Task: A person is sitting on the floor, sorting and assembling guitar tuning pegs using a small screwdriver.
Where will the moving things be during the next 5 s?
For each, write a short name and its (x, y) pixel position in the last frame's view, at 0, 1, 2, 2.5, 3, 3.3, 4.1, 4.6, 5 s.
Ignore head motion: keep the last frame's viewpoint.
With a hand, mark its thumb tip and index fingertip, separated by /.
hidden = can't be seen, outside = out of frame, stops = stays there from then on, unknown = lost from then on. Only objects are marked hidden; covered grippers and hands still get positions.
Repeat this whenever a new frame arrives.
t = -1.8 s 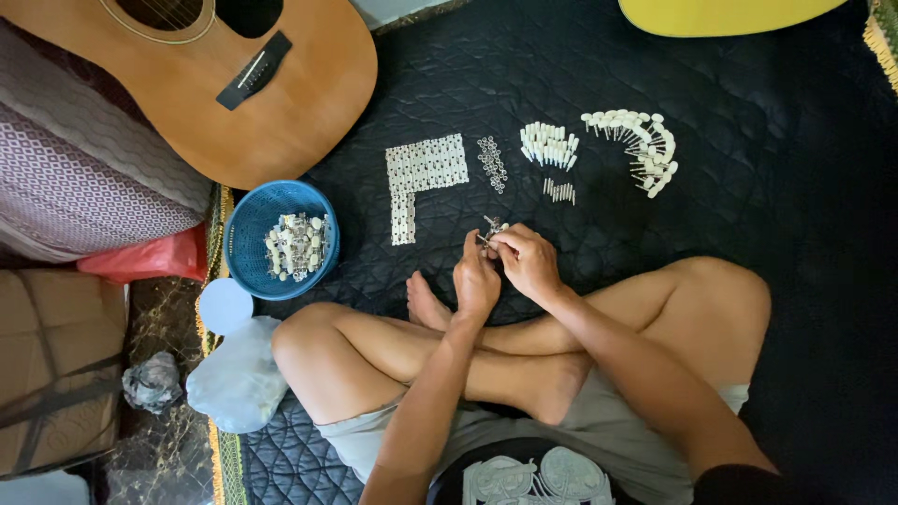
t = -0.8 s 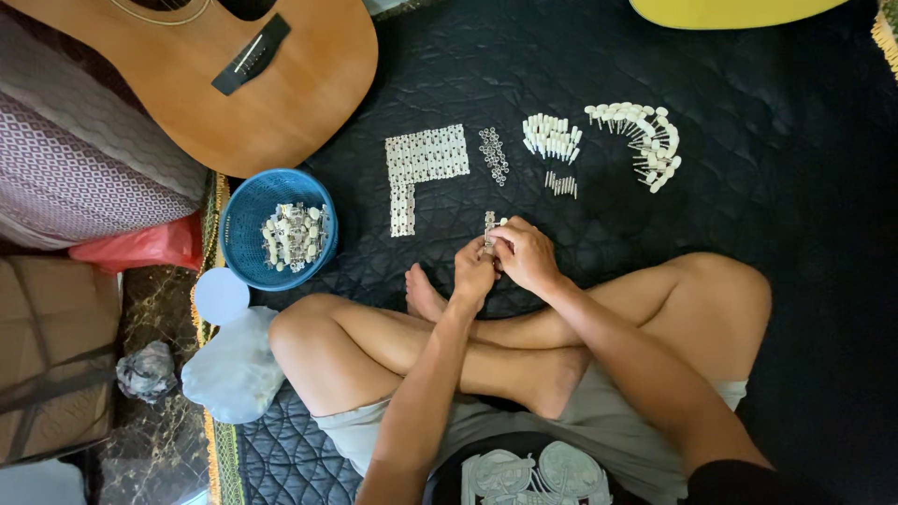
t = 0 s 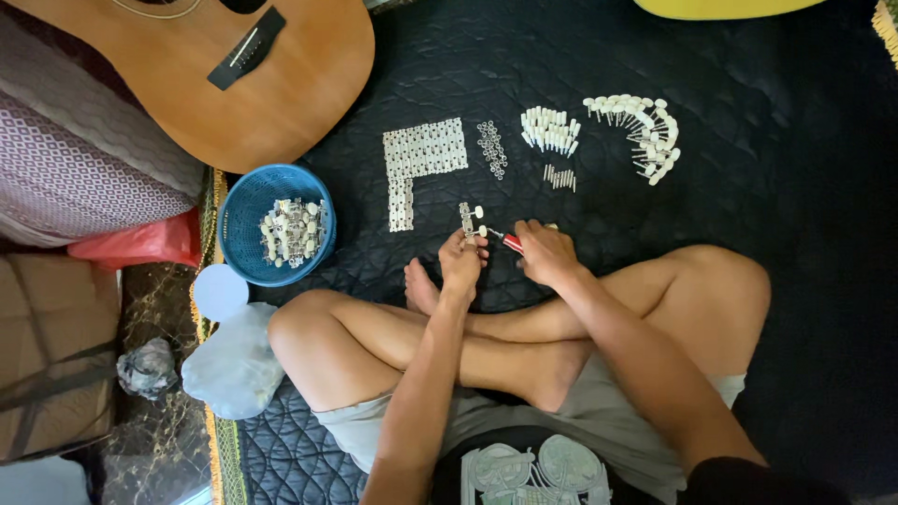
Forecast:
screwdriver with flag-pattern handle: (512, 243) (501, 226) (498, 228) (492, 232) (504, 235) stops
left hand: (472, 239)/(471, 230) (470, 241)/(467, 229) (463, 239)/(457, 225) (462, 242)/(454, 225) (460, 240)/(449, 219) stops
right hand: (520, 264)/(520, 236) (514, 229)/(500, 222) (512, 231)/(500, 224) (505, 238)/(495, 234) (507, 250)/(513, 225) (516, 229)/(513, 229) (517, 226)/(508, 236) (512, 245)/(516, 224) (512, 247)/(513, 229)

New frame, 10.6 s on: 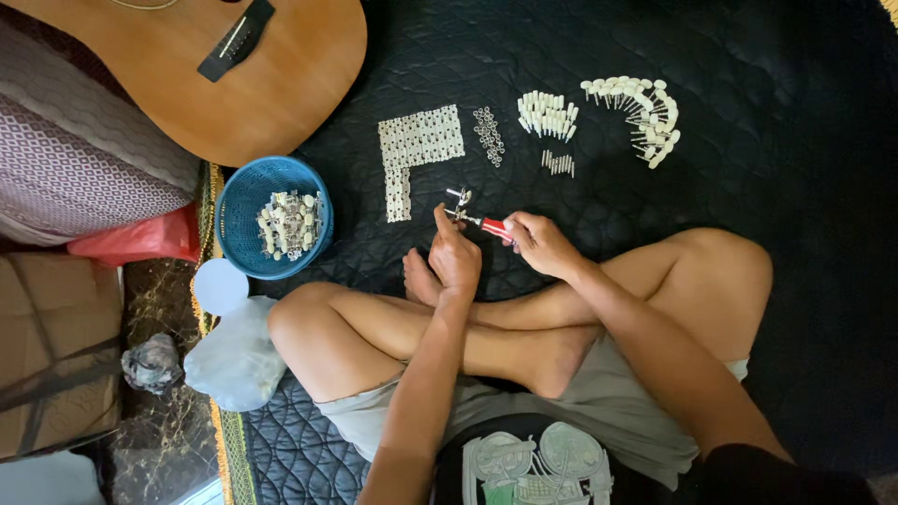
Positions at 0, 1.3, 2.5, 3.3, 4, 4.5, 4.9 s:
metal tuner plate with white knobs: (459, 209) (464, 213) (470, 213) (471, 214) (477, 218) stops
screwdriver with flag-pattern handle: (495, 227) (498, 228) (507, 229) (499, 235) (509, 242) stops
left hand: (455, 228)/(441, 204) (459, 231)/(445, 205) (464, 229)/(453, 205) (465, 235)/(452, 208) (472, 240)/(461, 209) (473, 242)/(480, 217) (472, 243)/(480, 217)
right hand: (508, 225)/(502, 233) (508, 225)/(505, 234) (501, 234)/(503, 224) (498, 245)/(496, 231) stops

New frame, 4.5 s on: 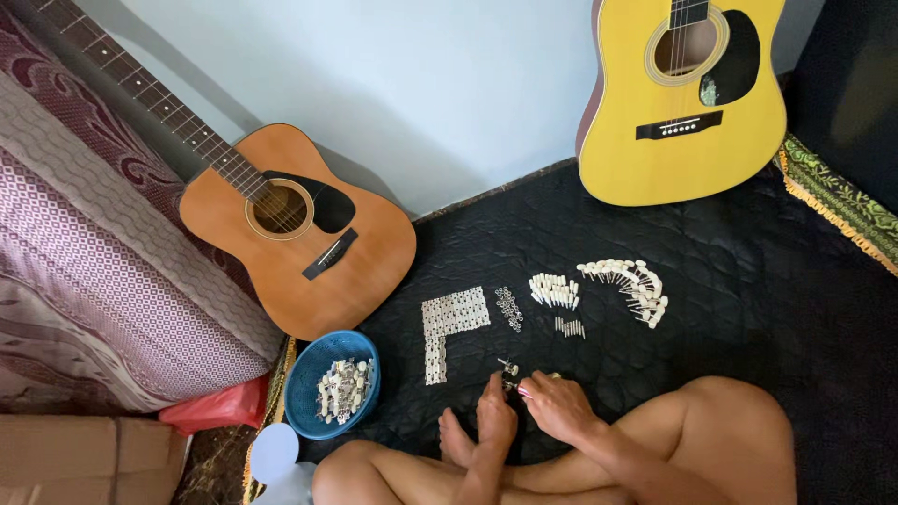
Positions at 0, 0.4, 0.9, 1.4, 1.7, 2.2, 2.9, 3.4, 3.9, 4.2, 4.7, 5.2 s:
metal tuner plate with white knobs: (507, 379) (508, 381) (507, 383) (507, 379) (485, 382) (501, 391) (503, 395) (511, 397) (508, 347) (488, 345) (492, 344) (485, 339)
screwdriver with flag-pattern handle: (525, 393) (526, 395) (529, 400) (533, 398) (547, 379) (536, 382) hidden hidden (554, 396) stops
tuning peg with white knob: hidden hidden hidden hidden hidden hidden hidden hidden hidden hidden (654, 303) (646, 324)
left hand: (501, 402)/(505, 378) (500, 403)/(505, 378) (502, 403)/(505, 379) (511, 400)/(504, 377) (490, 399)/(495, 388) (497, 392)/(512, 395) (501, 400)/(518, 402) (518, 401)/(523, 399) (517, 353)/(517, 341) (494, 347)/(496, 339) (497, 346)/(500, 339) (490, 348)/(490, 329)
right hand: (525, 394)/(529, 394) (525, 401)/(528, 399) (524, 405)/(531, 403) (525, 402)/(531, 401) (553, 393)/(549, 379) (558, 412)/(541, 389) (519, 400)/(516, 401) (521, 398)/(516, 392) (654, 323)/(648, 320) (695, 317)/(690, 315) (661, 304)/(655, 301) (645, 329)/(643, 324)

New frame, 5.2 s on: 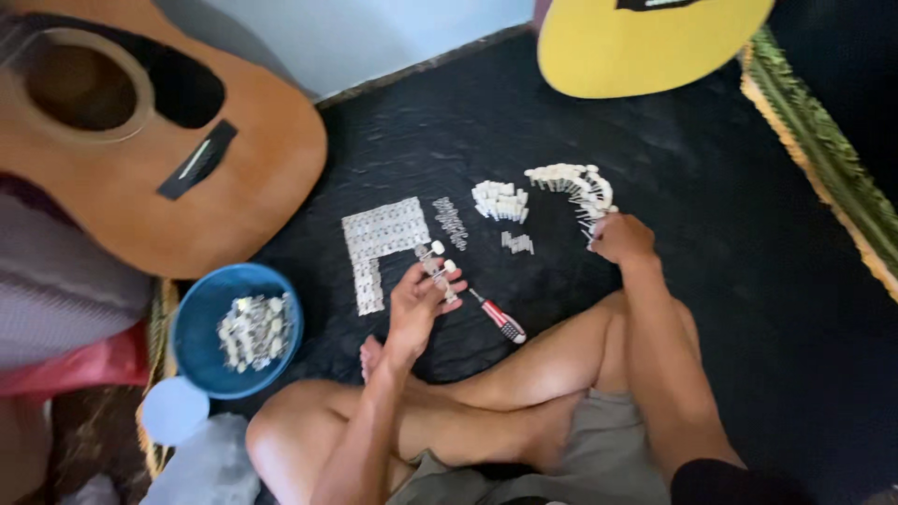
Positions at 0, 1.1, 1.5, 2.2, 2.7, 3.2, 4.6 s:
metal tuner plate with white knobs: (436, 274) (454, 269) (440, 273) stops
tuning peg with white knob: (595, 237) (481, 279) (463, 280) (462, 282) (464, 287) (461, 289) (595, 234)
right hand: (594, 243)/(591, 237) (482, 278)/(476, 276) (466, 283)/(457, 276) (464, 278)/(457, 281) (465, 283)/(461, 287) (464, 286)/(456, 284) (603, 236)/(596, 235)

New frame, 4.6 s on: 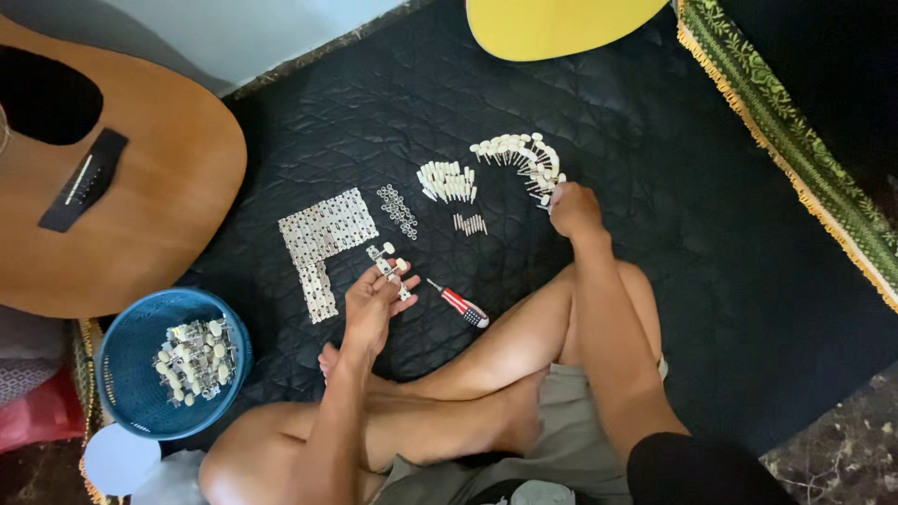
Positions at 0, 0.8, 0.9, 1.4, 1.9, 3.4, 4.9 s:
tuning peg with white knob: hidden (559, 181) (560, 180) (553, 192) (415, 277) (413, 294) (409, 281)
right hand: (557, 206)/(549, 205) (569, 189)/(563, 186) (566, 192)/(564, 189) (556, 198)/(555, 190) (418, 277)/(408, 270) (415, 292)/(410, 299) (412, 289)/(402, 275)

